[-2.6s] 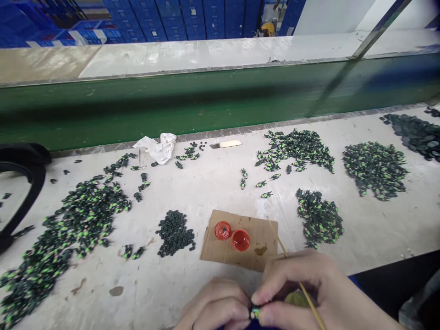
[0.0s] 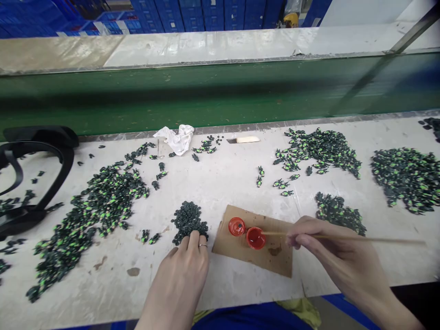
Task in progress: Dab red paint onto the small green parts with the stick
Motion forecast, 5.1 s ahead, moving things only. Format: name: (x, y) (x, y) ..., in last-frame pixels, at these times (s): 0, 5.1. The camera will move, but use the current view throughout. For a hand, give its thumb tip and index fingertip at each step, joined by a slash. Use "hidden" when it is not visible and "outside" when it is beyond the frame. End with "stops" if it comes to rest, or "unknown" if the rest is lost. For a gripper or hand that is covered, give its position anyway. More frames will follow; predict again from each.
thin wooden stick: (342, 237) (311, 282)
right hand: (293, 234)/(289, 244) (270, 296)/(266, 294)

